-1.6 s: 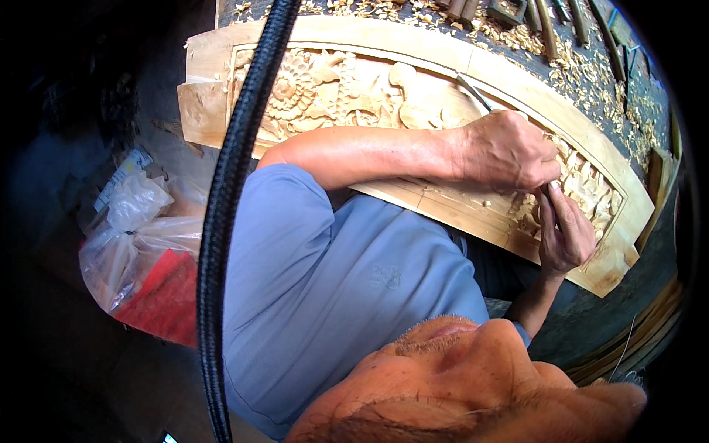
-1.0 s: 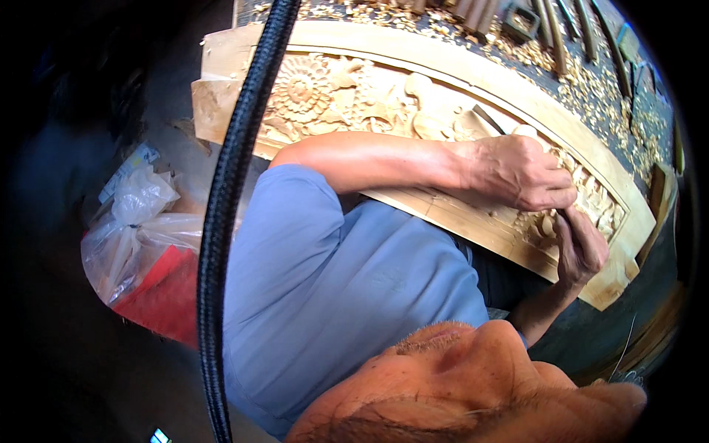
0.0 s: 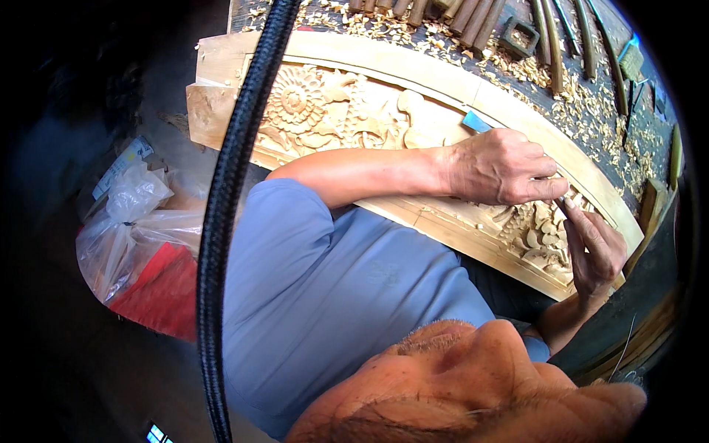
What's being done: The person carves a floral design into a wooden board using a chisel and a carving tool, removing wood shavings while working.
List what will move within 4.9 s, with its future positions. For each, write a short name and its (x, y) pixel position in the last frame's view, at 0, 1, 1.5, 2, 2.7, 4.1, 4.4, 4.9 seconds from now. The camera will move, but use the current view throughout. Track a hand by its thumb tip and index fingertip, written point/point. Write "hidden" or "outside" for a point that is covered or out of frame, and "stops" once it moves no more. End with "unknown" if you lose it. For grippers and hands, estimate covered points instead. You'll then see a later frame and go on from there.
flat chisel with wooden handle: (534, 169) (546, 164) (545, 165) (537, 160) (539, 162) (539, 157) (532, 151) (538, 152)
left hand: (540, 188)/(552, 184) (547, 179)/(585, 175) (547, 179)/(579, 174) (537, 173)/(563, 165) (552, 195)/(566, 171) (555, 184)/(572, 164) (550, 175)/(561, 160) (556, 186)/(577, 155)
right hand: (568, 221)/(571, 197) (591, 212)/(590, 184) (587, 211)/(588, 183) (581, 204)/(582, 179) (586, 209)/(586, 182) (586, 200)/(587, 174) (581, 193)/(579, 165) (590, 192)/(587, 162)

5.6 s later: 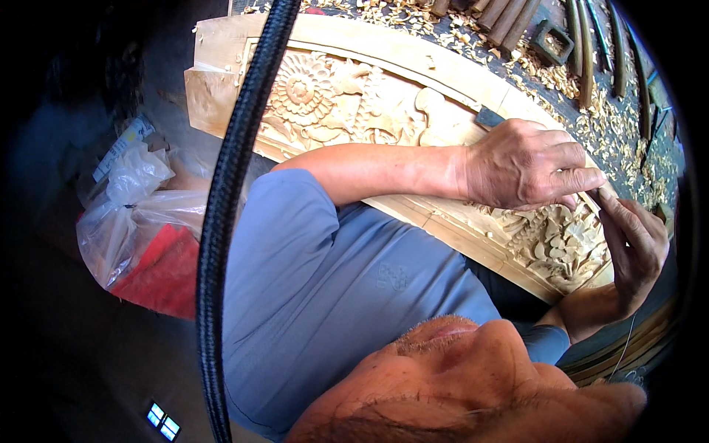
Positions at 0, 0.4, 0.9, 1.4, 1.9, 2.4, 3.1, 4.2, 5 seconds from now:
flat chisel with wooden handle: (558, 166) (552, 162) (550, 162) (532, 144) (555, 168) (549, 162) (545, 162) (555, 172) (549, 165)
left hand: (571, 211)/(599, 180) (572, 199)/(587, 178) (564, 190)/(581, 180) (552, 168)/(567, 160) (568, 208)/(589, 182) (571, 209)/(579, 181) (569, 198)/(573, 180) (562, 226)/(598, 194) (568, 216)/(586, 186)
right hand: (604, 215)/(607, 187) (597, 211)/(602, 187) (595, 211)/(598, 187) (577, 187)/(580, 161) (597, 216)/(601, 187) (590, 210)/(595, 187) (581, 206)/(587, 188) (592, 223)/(598, 199) (588, 214)/(594, 191)

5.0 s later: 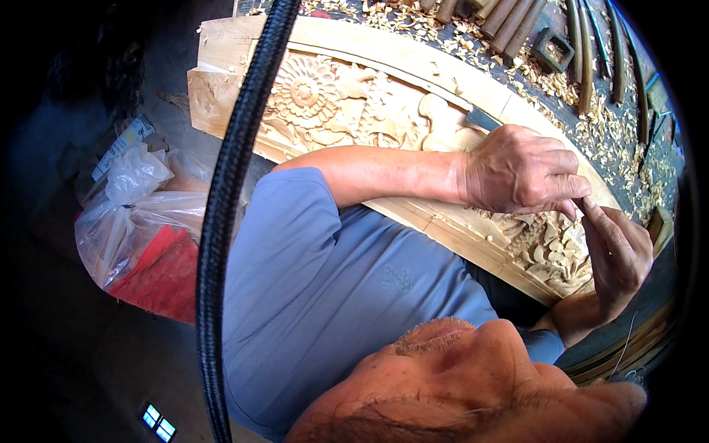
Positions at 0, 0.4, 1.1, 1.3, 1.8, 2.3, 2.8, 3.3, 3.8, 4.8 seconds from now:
flat chisel with wooden handle: (547, 169) (542, 165) (542, 166) (554, 175) (545, 165) (546, 164) (538, 157) (544, 165) (545, 166) (522, 143)
left hand: (565, 219)/(583, 190) (565, 204)/(572, 185) (559, 206)/(579, 179) (557, 227)/(596, 194) (568, 229)/(584, 181) (564, 239)/(598, 189) (569, 233)/(588, 174) (559, 250)/(596, 191) (557, 249)/(594, 195) (576, 207)/(574, 162)
right hand: (585, 217)/(591, 194) (579, 211)/(585, 189) (580, 210)/(584, 188) (589, 219)/(594, 197) (581, 209)/(586, 186) (585, 210)/(592, 189) (573, 202)/(579, 181) (579, 214)/(586, 198) (582, 217)/(590, 202) (565, 188)/(573, 176)

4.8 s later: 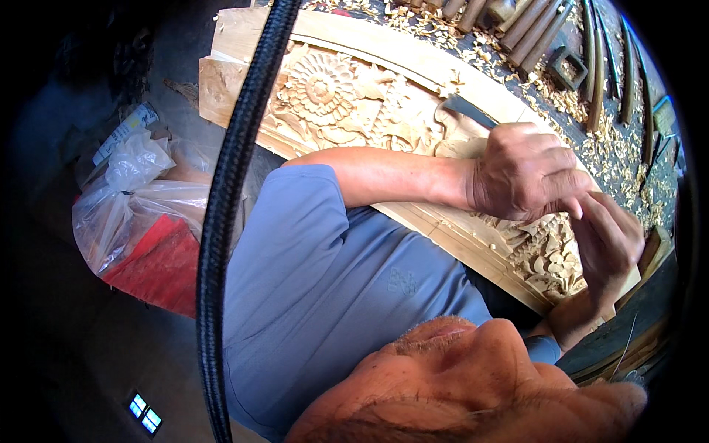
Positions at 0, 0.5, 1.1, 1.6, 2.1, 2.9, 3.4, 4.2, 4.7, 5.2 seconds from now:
flat chisel with wooden handle: (534, 158) (539, 165) (539, 162) (535, 159) (531, 153) (535, 146) (525, 141) (607, 180) (572, 214) (573, 205)
left hand: (580, 224)/(582, 181) (573, 243)/(592, 195) (579, 230)/(588, 190) (575, 241)/(588, 192) (580, 226)/(586, 184) (582, 212)/(594, 175) (579, 189)/(583, 163) (562, 231)/(578, 232) (457, 111)/(454, 82) (497, 232)/(513, 224)
right hand: (571, 205)/(580, 194) (575, 217)/(582, 198) (572, 211)/(582, 200) (571, 214)/(578, 196) (569, 206)/(577, 191) (578, 198)/(583, 181) (566, 183)/(576, 174) (601, 248)/(612, 234) (563, 269)/(572, 255) (564, 265)/(575, 250)

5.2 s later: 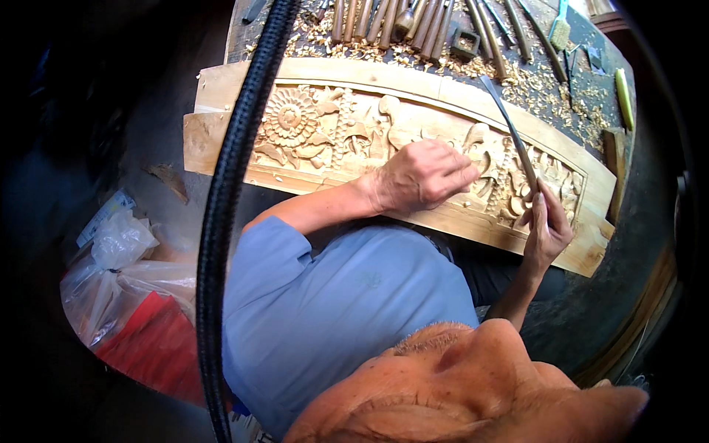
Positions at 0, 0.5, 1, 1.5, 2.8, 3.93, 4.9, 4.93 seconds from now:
flat chisel with wooden handle: (518, 142) (527, 87) (520, 41) (519, 89) (396, 187) (405, 183) (427, 54) (426, 55)
left hand: (464, 186)/(473, 170) (457, 177)/(470, 173) (463, 166)/(462, 163) (462, 161)/(468, 154) (407, 129)/(408, 112) (410, 142)/(411, 106) (418, 78)/(418, 71) (418, 78)/(418, 71)
right hand: (538, 193)/(540, 177) (549, 113)/(549, 101) (544, 45)/(537, 28) (500, 75)/(506, 63) (358, 190)/(384, 180) (363, 177)/(399, 166) outside/(422, 45) outside/(420, 45)

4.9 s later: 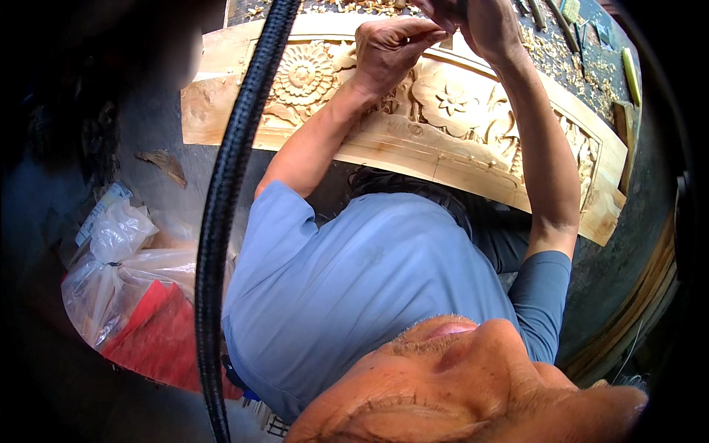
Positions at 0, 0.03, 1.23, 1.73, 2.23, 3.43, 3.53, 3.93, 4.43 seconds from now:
flat chisel with wooden handle: (454, 11) (453, 12) (441, 31) (443, 36) (445, 42) (487, 39) (511, 35) (537, 128) (525, 109)
left hand: (443, 36)/(442, 30) (442, 37)/(442, 30) (431, 35)/(438, 26) (430, 40)/(436, 28) (432, 38)/(440, 27) (481, 53)/(478, 47) (493, 66)/(488, 57) (481, 97)/(487, 85) (493, 115)/(514, 93)
right hand: outside/(451, 1) outside/(449, 2) outside outside outside/(428, 0) outside/(510, 30) (559, 13)/(529, 56) (594, 167)/(567, 143) (593, 144)/(572, 131)

